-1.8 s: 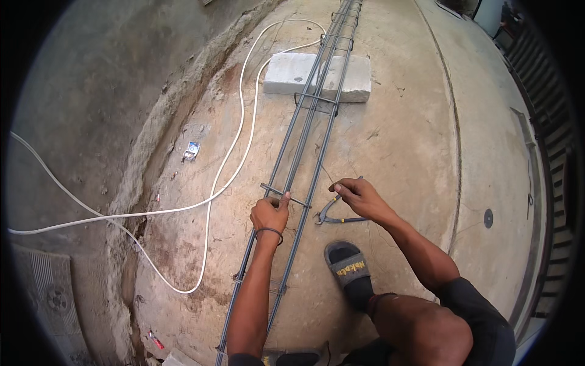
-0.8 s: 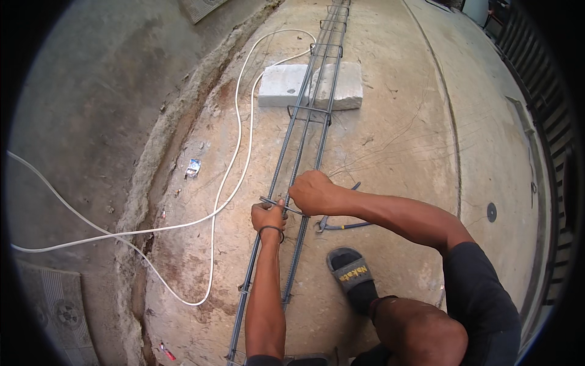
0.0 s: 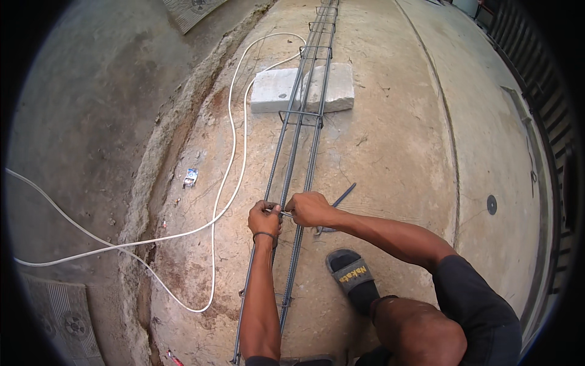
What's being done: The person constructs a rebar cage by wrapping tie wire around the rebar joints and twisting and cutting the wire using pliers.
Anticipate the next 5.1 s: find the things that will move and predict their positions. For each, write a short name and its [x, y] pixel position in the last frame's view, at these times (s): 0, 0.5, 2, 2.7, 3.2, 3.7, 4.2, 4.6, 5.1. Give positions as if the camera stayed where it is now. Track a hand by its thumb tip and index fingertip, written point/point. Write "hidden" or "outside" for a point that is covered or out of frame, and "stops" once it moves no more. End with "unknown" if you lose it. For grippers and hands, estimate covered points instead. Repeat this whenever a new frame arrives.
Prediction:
blue-handled pliers: [336, 207] [336, 207] [336, 207] [336, 207] [336, 207] [336, 207] [336, 207] [336, 207] [336, 223]
thin tie wire: [285, 212] [284, 208] [280, 217] [274, 214] [280, 209] [261, 208] [281, 213] [304, 200] [241, 204]
left hand: [278, 207]/[276, 205] [277, 202]/[275, 203] [286, 235]/[289, 223] [269, 212]/[268, 207] [285, 224]/[264, 213] [271, 207]/[272, 211] [275, 219]/[276, 223] [295, 214]/[292, 214] [265, 202]/[261, 207]
right hand: [297, 213]/[290, 210] [289, 216]/[295, 210] [286, 219]/[284, 207] [285, 217]/[285, 211] [283, 200]/[285, 196] [260, 213]/[248, 210] [297, 192]/[296, 188] [338, 185]/[337, 184] [356, 231]/[350, 217]

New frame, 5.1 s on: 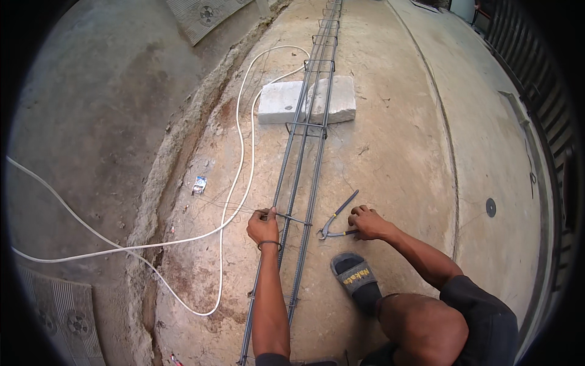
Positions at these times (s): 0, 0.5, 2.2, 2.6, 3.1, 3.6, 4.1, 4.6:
blue-handled pliers: [340, 224] [341, 224] [302, 235] [290, 236] [277, 234] [274, 221] [292, 219] [292, 212]
thin tie wire: [249, 210] [275, 232] [298, 223] [300, 222] [302, 219] [288, 217] [295, 214] [296, 211]
left hand: [272, 209]/[268, 214] [280, 227]/[282, 235] [298, 224]/[298, 219] [301, 223]/[304, 221] [305, 222]/[307, 217] [281, 207]/[288, 204] [288, 199]/[296, 205] [289, 194]/[298, 198]
right hand: [358, 236]/[352, 223] [361, 222]/[355, 215] [329, 242]/[324, 237] [320, 238]/[323, 232] [301, 230]/[312, 228] [312, 208]/[297, 203] [326, 215]/[336, 213] [335, 190]/[318, 177]

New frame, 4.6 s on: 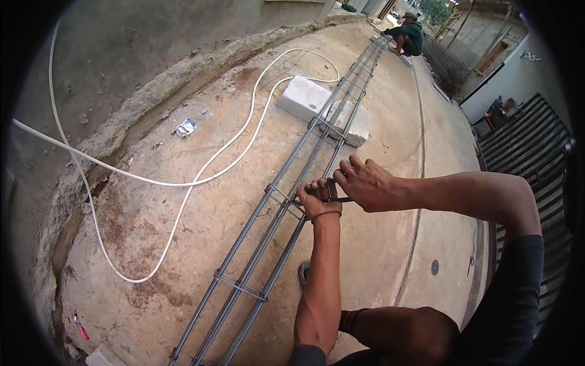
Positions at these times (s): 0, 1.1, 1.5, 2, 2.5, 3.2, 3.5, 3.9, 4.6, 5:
blue-handled pliers: [335, 193] [337, 202] [335, 207] [339, 194] [338, 193] [329, 195] [344, 172] [372, 194] [359, 230] [361, 232]
thin tie wire: [300, 199] [299, 201] [299, 205] [302, 199] [305, 197] [312, 203] [317, 203] [325, 208] [286, 224] [245, 220]
left hand: [300, 180]/[308, 187] [310, 184]/[314, 195] [305, 187]/[310, 198] [309, 180]/[314, 192] [312, 176]/[321, 181] [312, 201]/[319, 195] [321, 207]/[318, 202] [312, 208]/[312, 195] [289, 226]/[290, 226] [286, 205]/[280, 203]
right hand: [357, 194]/[347, 175] [329, 205]/[323, 163] [346, 223]/[353, 229] [356, 198]/[355, 185] [359, 197]/[359, 190] [346, 173]/[346, 172] [367, 170]/[383, 175] [384, 200]/[394, 215] [353, 250]/[366, 236] [361, 244]/[365, 244]

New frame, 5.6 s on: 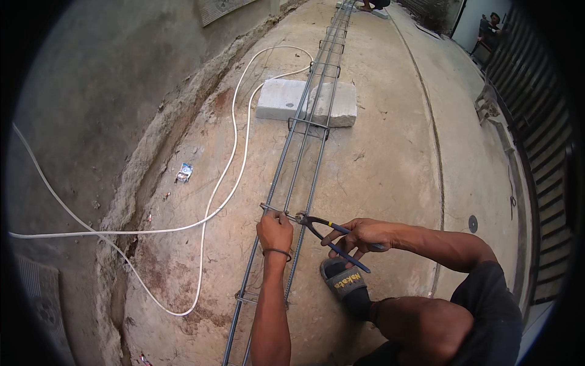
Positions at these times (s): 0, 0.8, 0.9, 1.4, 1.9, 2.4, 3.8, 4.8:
blue-handled pliers: [331, 233] [322, 231] [321, 232] [316, 233] [314, 232] [314, 236] [315, 239] [315, 233]
thin tie wire: [283, 217] [291, 224] [291, 226] [294, 228] [293, 229] [281, 224] stops
left hand: [281, 215]/[281, 217] [291, 221]/[295, 223] [292, 221]/[295, 224] [298, 226]/[300, 231] [299, 228]/[300, 232] [297, 221]/[295, 223] [281, 227]/[279, 221] [280, 226]/[277, 218]
right hand: [350, 245]/[327, 244] [335, 246]/[321, 243] [335, 248]/[321, 244] [316, 247]/[336, 257] [317, 247]/[335, 256] [320, 256]/[334, 256] [320, 253]/[317, 264] [318, 244]/[329, 255]

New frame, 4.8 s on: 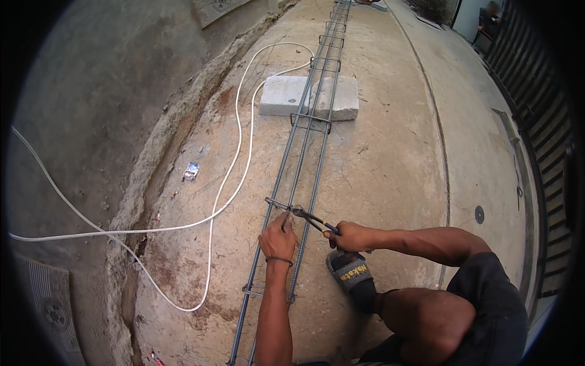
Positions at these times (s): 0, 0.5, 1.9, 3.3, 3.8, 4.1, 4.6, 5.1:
blue-handled pliers: [320, 225] [317, 229] [319, 229] [315, 231] [317, 235] [318, 238] [318, 232] [317, 232]
thin tie wire: [288, 215] [288, 217] [288, 219] [287, 225] [293, 222] [299, 225] [301, 228] [275, 221]
left hand: [285, 219]/[282, 212] [300, 216]/[296, 219] [287, 222]/[284, 228] [294, 242]/[291, 227] [297, 240]/[294, 227] [303, 227]/[305, 231] [332, 229]/[319, 245] [277, 218]/[274, 225]
right hand: [324, 236]/[335, 247] [319, 241]/[329, 253] [318, 243]/[327, 254] [319, 243]/[323, 249] [318, 240]/[316, 254] [319, 248]/[323, 265] [326, 250]/[334, 261] [325, 244]/[340, 257]

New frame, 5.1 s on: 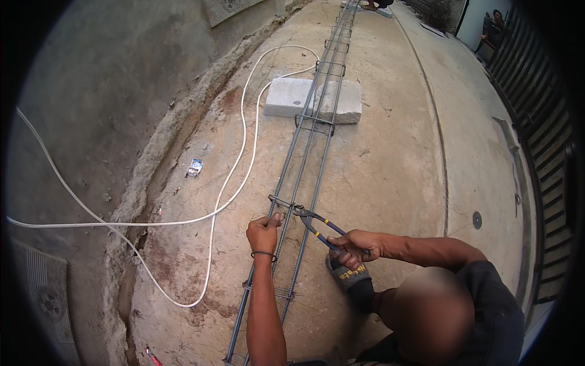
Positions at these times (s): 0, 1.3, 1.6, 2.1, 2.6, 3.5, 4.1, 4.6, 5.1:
blue-handled pliers: [323, 228] [327, 230] [325, 214] [324, 216] [318, 210] [322, 194] [332, 183] [351, 175] [350, 179]
thin tie wire: [282, 216] [284, 218] [288, 215] [277, 204] [283, 215] [296, 208] hidden hidden hidden
left hand: [284, 213]/[281, 220] [275, 224]/[273, 226] [290, 218]/[286, 220] [275, 199]/[272, 204] [281, 214]/[277, 218] [305, 219]/[302, 217] [292, 189]/[286, 193] [281, 193]/[275, 200] [281, 216]/[278, 222]
right hand: [330, 239]/[344, 253] [334, 238]/[328, 256] [338, 231]/[343, 232] [346, 223]/[345, 227] [344, 222]/[340, 221] [345, 213]/[338, 213] [351, 206]/[343, 207] [360, 199]/[355, 202] [359, 201]/[355, 205]

